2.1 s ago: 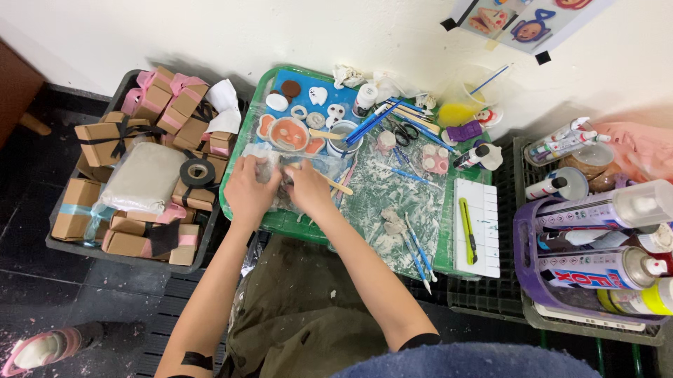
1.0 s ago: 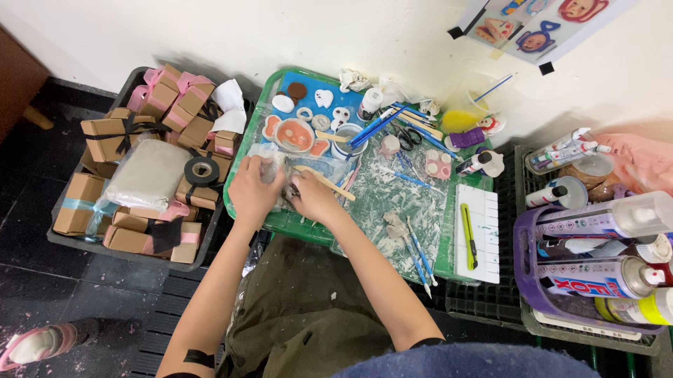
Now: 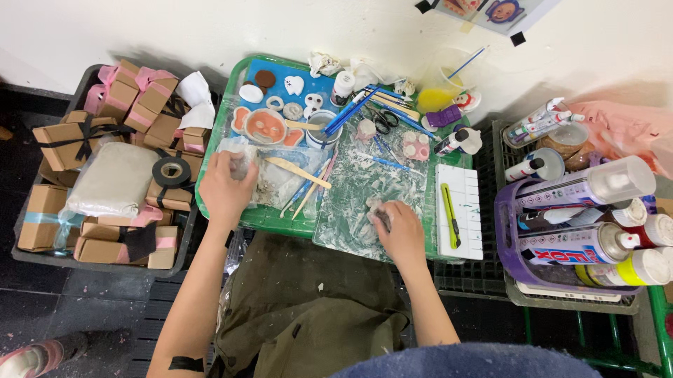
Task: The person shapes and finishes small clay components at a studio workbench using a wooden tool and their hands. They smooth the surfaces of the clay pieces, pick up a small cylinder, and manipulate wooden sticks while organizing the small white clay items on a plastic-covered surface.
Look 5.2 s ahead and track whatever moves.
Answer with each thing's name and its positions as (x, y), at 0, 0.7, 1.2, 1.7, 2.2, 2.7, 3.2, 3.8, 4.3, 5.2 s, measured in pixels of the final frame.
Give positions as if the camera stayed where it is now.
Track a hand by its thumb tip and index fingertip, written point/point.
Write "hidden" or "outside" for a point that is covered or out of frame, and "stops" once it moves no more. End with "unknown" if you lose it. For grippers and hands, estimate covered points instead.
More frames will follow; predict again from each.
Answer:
small piece of grey clay: (382, 217) (389, 212) (378, 212) (367, 212) stops
small bit of grey clay: hidden hidden hidden hidden hidden hidden hidden hidden (261, 195) (281, 193)
right hand: (373, 219)/(382, 209) (378, 209)/(387, 209) (358, 204)/(359, 188) (259, 198)/(258, 185) (268, 201)/(255, 193) (270, 205)/(262, 194) (264, 210)/(260, 195) (264, 208)/(264, 197) (263, 213)/(263, 200) (273, 199)/(276, 188)

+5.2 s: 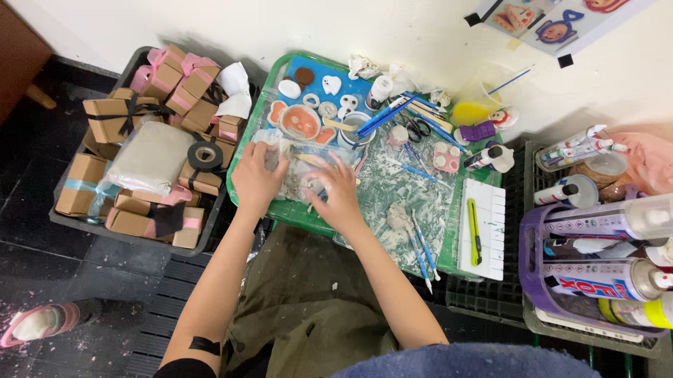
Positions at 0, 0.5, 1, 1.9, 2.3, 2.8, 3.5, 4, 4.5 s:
small bit of grey clay: (313, 186) (431, 206) (406, 215) hidden hidden hidden hidden hidden hidden
left hand: (282, 155)/(271, 151) (284, 155)/(273, 150) (283, 154)/(272, 149) (283, 155)/(271, 150) (284, 156)/(272, 151) (283, 155)/(272, 151) (280, 187)/(275, 177) (282, 205)/(285, 198) (284, 207)/(288, 199)
right hand: (305, 191)/(310, 180) (423, 207)/(432, 194) (400, 220)/(405, 218) (291, 199)/(292, 193) (292, 192)/(294, 188) (291, 199)/(290, 190) (295, 194)/(292, 188) (293, 195)/(292, 188) (301, 183)/(296, 177)

